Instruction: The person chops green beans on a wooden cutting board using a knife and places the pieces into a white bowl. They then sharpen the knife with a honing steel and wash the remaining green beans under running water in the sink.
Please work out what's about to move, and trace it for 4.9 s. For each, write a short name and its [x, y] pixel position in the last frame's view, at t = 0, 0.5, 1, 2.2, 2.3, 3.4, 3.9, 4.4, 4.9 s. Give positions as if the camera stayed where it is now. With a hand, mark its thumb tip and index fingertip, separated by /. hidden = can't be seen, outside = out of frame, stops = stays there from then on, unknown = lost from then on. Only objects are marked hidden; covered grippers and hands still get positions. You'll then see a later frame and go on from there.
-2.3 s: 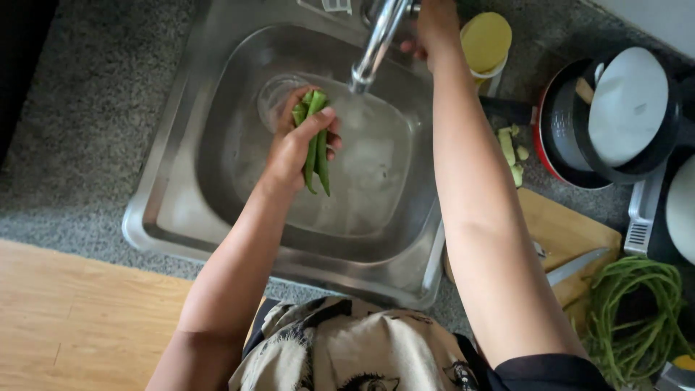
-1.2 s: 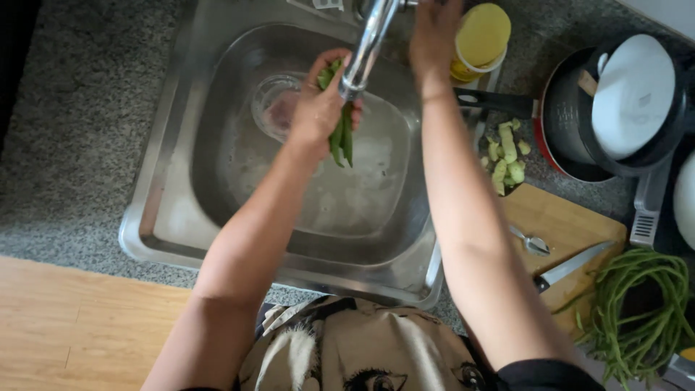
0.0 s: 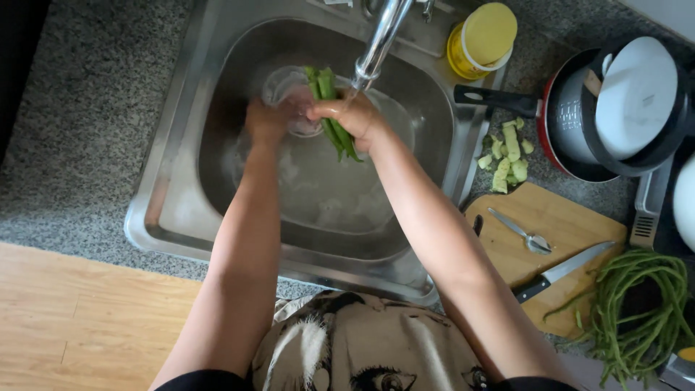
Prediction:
bunch of green okra pods: [331, 114] [365, 113] [351, 128] [332, 131] [334, 133] [324, 121] [332, 98] [330, 110] [335, 145]
clear plastic tub of raw meat: [293, 101] [300, 101] [294, 99] [213, 62] [194, 56] [99, 49] stops
left hand: [290, 104]/[269, 105] [289, 98]/[265, 103] [274, 89]/[268, 86] [199, 62]/[191, 55] [183, 57]/[175, 50] [180, 69]/[133, 49] [327, 102]/[319, 98] [334, 115]/[332, 104] [329, 117]/[337, 137]
right hand: [308, 114]/[311, 108] [347, 111]/[357, 103] [325, 118]/[341, 115] [320, 131]/[319, 115] [323, 130]/[318, 108] [311, 117]/[317, 78] [331, 73]/[334, 86] [330, 85]/[329, 65] [333, 72]/[327, 101]

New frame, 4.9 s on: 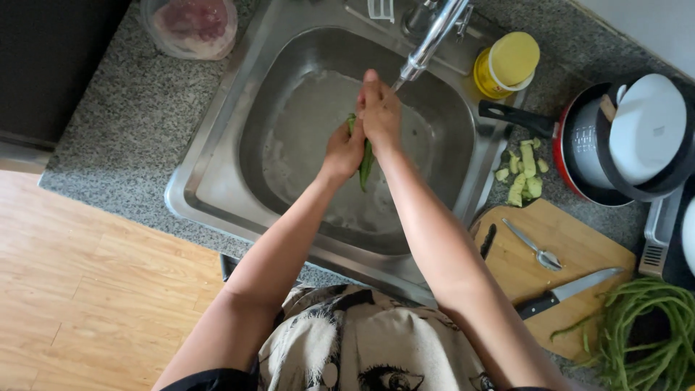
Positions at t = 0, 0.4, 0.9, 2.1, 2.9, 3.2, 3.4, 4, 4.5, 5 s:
bunch of green okra pods: [363, 147] [356, 144] [357, 114] [355, 129] [455, 196] [526, 277] [549, 274] [589, 287] stops
black-handled kitchen knife: [560, 293] [560, 293] [560, 293] [560, 293] [560, 293] [560, 293] [560, 293] [547, 280] [562, 289] [563, 300]
single green okra pod: hidden hidden hidden hidden [529, 190] [607, 266] [598, 301] [595, 297] [586, 300] [593, 302]
left hand: [362, 118]/[365, 140] [366, 127]/[371, 124] [369, 107]/[368, 112] [366, 111]/[358, 129] [440, 201]/[436, 178] [500, 271]/[511, 261] [519, 281]/[528, 245] [541, 295]/[536, 278] [535, 309]/[549, 282] [518, 325]/[547, 292]
right hand: [372, 77]/[361, 103] [364, 92]/[360, 83] [375, 75]/[365, 60] [392, 97]/[397, 91] [521, 197]/[509, 199] [598, 271]/[596, 272] [591, 311]/[598, 303] [582, 296]/[599, 292] [574, 298]/[580, 291] [580, 300]/[588, 291]

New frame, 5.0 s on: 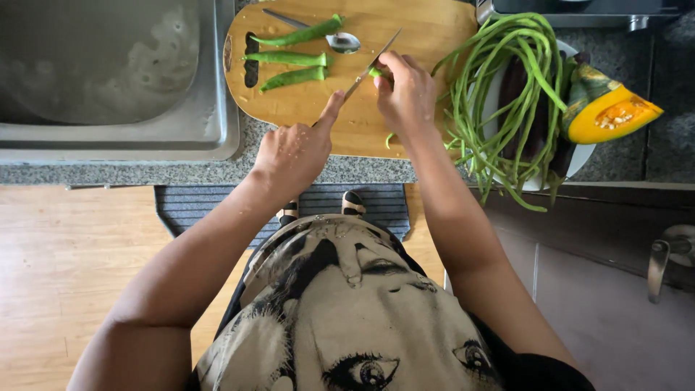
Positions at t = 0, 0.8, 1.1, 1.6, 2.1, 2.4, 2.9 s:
black-handled kitchen knife: [352, 89] [353, 87] [352, 85] [255, 20] [317, 61] [355, 87] [342, 103]
single green okra pod: [386, 75] [386, 73] [385, 86] [392, 90] [397, 93] [378, 94] [377, 85]
left hand: [319, 141]/[329, 89] [314, 136]/[339, 87] [318, 119]/[348, 84] [250, 85]/[237, 30] [295, 102]/[300, 75] [317, 121]/[340, 90] [299, 136]/[327, 107]
right hand: [382, 80]/[379, 65] [380, 82]/[377, 71] [388, 46]/[387, 43] outside [400, 106]/[402, 96] [386, 95]/[384, 94] [381, 85]/[380, 83]

